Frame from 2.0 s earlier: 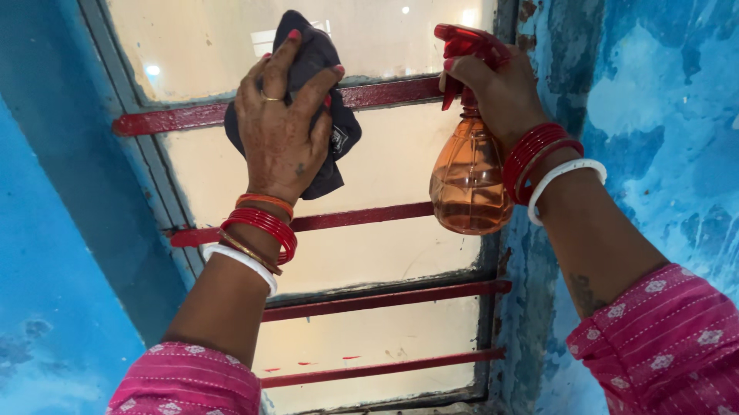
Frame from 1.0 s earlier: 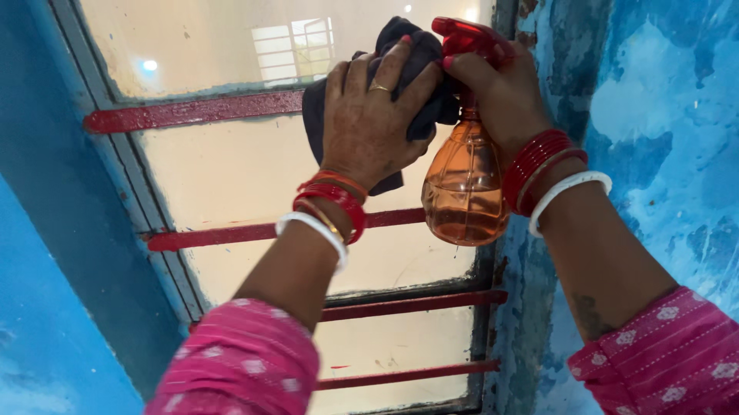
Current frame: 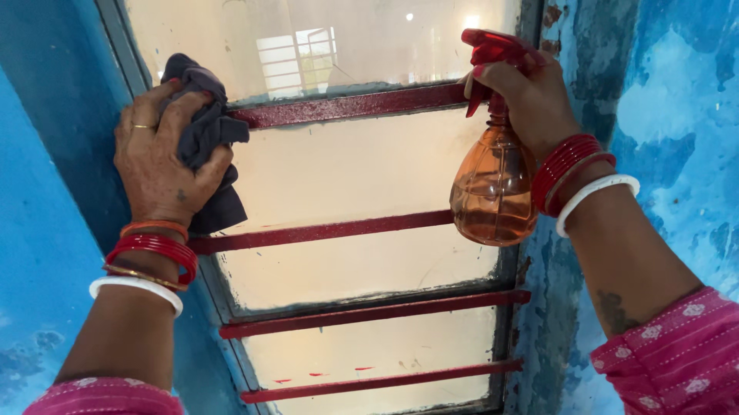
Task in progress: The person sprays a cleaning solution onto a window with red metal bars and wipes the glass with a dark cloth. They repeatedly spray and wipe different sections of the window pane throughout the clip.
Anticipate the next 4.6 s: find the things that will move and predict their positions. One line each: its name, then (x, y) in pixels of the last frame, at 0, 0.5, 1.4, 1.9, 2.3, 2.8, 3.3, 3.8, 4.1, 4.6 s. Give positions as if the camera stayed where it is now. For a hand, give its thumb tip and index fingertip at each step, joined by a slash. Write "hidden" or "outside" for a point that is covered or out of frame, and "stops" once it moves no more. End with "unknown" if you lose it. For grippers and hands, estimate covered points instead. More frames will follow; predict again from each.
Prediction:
dark cleaning cloth: (199, 141) (215, 140) (386, 119) (200, 143) (215, 145) (403, 111) (358, 123) (202, 144) (208, 147) (302, 134)
left hand: (219, 149)/(204, 107) (238, 140)/(219, 102) (427, 146)/(428, 83) (232, 147)/(213, 102) (244, 140)/(216, 99) (445, 137)/(439, 68) (398, 149)/(398, 82) (230, 151)/(207, 105) (233, 150)/(207, 106) (347, 145)/(327, 87)

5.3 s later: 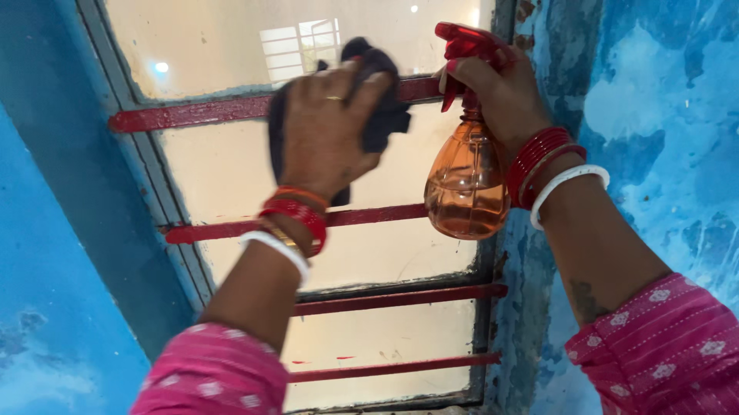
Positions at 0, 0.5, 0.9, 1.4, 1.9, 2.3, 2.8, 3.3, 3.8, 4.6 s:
dark cleaning cloth: (339, 115) (190, 140) (194, 139) (315, 124) (384, 112) (253, 130) (189, 139) (268, 132) (368, 114) (362, 114)
left hand: (379, 148)/(379, 74) (223, 147)/(197, 91) (231, 140)/(199, 96) (364, 138)/(345, 73) (432, 135)/(430, 64) (289, 148)/(274, 82) (220, 142)/(189, 95) (315, 139)/(291, 81) (417, 138)/(408, 73) (411, 140)/(401, 84)

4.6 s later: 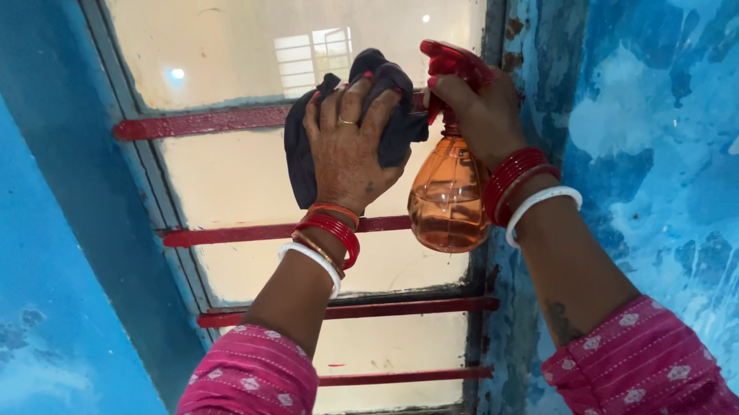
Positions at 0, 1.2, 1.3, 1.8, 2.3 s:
dark cleaning cloth: (356, 124) (310, 179) (262, 182) (183, 188) (366, 176)
left hand: (404, 151)/(394, 95) (339, 216)/(341, 173) (292, 208)/(286, 168) (216, 205)/(190, 171) (398, 205)/(395, 162)

